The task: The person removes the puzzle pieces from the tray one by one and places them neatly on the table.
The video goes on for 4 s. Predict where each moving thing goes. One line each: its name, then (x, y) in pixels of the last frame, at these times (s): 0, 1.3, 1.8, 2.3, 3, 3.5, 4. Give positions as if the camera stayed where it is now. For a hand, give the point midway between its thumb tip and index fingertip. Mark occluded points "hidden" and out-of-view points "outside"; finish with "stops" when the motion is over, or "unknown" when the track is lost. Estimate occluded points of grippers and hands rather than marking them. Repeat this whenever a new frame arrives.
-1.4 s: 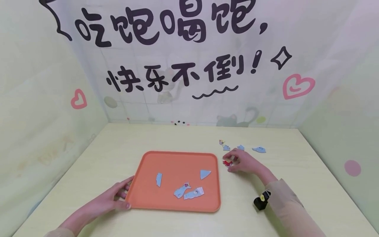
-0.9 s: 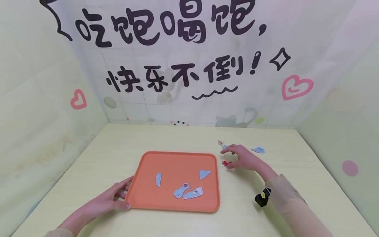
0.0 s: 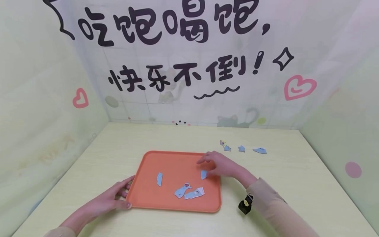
triangular light blue puzzle piece: (204, 174) (205, 174) (206, 172) (215, 162) (236, 156) (243, 157) (244, 162)
right hand: (195, 169) (195, 175) (196, 172) (206, 162) (227, 156) (234, 157) (235, 161)

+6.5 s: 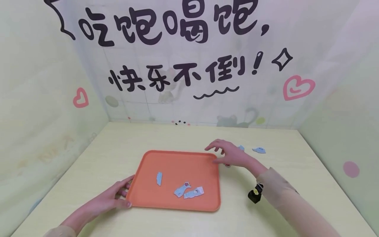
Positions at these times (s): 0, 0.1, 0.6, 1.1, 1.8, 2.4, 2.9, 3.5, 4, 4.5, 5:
narrow light blue puzzle piece: (159, 178) (159, 178) (159, 178) (159, 178) (159, 180) (159, 178) (170, 170) (196, 157) (223, 151) (244, 152) (258, 151)
right hand: (202, 155) (195, 155) (166, 158) (150, 172) (153, 177) (154, 177) (165, 170) (191, 156) (217, 152) (239, 152) (253, 152)

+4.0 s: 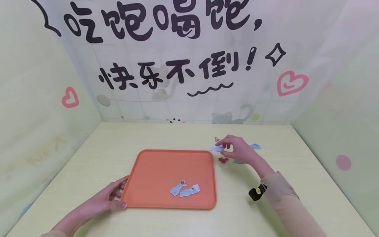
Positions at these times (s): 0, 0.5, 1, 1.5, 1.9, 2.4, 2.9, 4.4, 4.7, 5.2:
narrow light blue puzzle piece: (217, 149) (239, 149) (252, 148) (257, 154) (259, 160) stops
right hand: (212, 150) (234, 150) (248, 148) (253, 154) (254, 159) (254, 160) (254, 160) (254, 162) (248, 157) (218, 152)

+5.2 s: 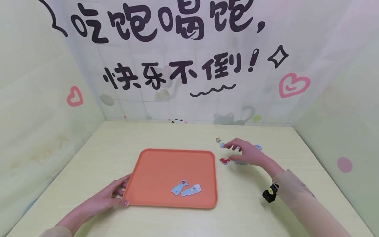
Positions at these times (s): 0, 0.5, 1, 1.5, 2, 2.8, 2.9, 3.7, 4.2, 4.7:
long blue puzzle piece with pink end: (191, 190) (191, 190) (191, 190) (191, 190) (192, 191) (202, 177) (206, 175) (229, 174) (229, 180) (228, 180)
right hand: (220, 153) (196, 165) (188, 180) (187, 189) (188, 190) (200, 178) (204, 175) (226, 175) (225, 180) (225, 181)

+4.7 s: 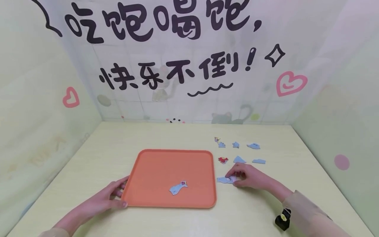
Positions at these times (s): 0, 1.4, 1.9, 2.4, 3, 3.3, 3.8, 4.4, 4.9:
curved blue puzzle piece with red spot: (178, 188) (178, 188) (178, 188) (178, 188) (180, 186) (183, 182) (193, 169) (216, 156) (231, 158)
right hand: (223, 180) (193, 174) (175, 183) (174, 186) (178, 184) (182, 180) (191, 168) (215, 158) (229, 159)

